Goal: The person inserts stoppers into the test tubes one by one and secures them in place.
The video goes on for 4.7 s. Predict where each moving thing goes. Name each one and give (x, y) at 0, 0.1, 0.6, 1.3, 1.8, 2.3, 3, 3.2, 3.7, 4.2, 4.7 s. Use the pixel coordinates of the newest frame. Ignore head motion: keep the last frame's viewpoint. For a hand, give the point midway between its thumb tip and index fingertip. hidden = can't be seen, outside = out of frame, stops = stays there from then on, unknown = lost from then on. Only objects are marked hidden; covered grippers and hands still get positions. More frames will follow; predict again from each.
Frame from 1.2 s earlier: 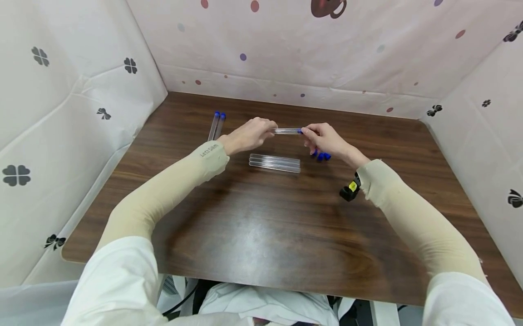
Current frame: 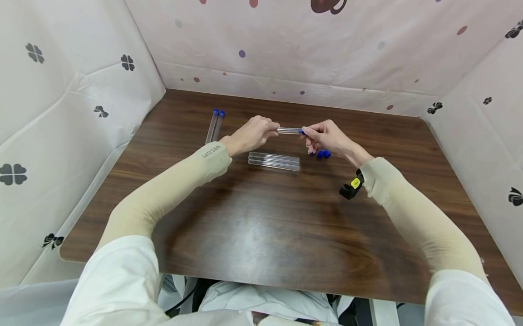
clear test tube: (282, 130) (282, 130) (282, 130) (283, 131) (283, 131) (284, 131) (283, 131) (282, 130) (279, 130) (274, 120) (256, 112)
blue stopper: (302, 131) (302, 131) (302, 131) (303, 134) (303, 132) (303, 133) (303, 130) (302, 129) (299, 128) (290, 112) (266, 98)
left hand: (278, 134) (278, 133) (279, 133) (279, 133) (280, 133) (281, 134) (280, 133) (279, 133) (278, 132) (270, 126) (254, 117)

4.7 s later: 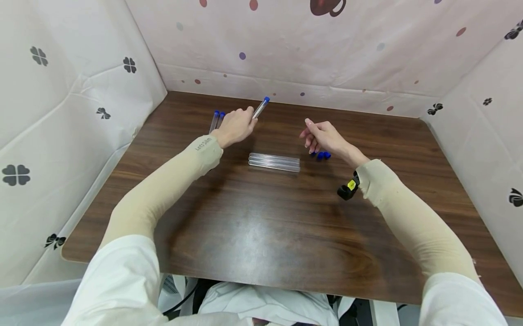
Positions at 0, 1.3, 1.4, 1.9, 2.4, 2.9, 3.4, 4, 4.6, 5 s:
clear test tube: (257, 113) (234, 117) (234, 118) (230, 121) (227, 123) (226, 128) hidden hidden hidden hidden
blue stopper: (266, 100) (238, 105) (237, 108) (233, 110) (231, 112) stops
left hand: (254, 119) (233, 121) (231, 122) stops

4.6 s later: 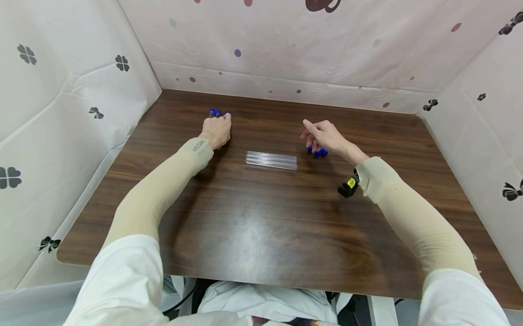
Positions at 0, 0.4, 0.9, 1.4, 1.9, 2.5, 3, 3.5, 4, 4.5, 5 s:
left hand: (227, 123) (226, 123) (227, 125) (229, 124) (233, 121) (253, 124) (268, 139) (268, 151) stops

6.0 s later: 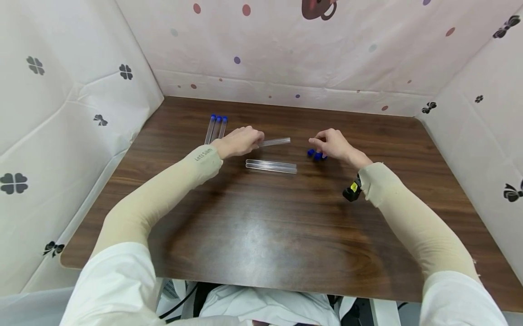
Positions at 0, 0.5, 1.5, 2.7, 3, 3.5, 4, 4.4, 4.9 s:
blue stopper: (311, 152) (311, 152) hidden (312, 138) (310, 135) (305, 134) (301, 134) (297, 135) (294, 136)
right hand: (314, 142) (312, 150) (312, 153) (315, 140) (313, 137) (308, 137) (303, 137) (299, 137) (297, 138)

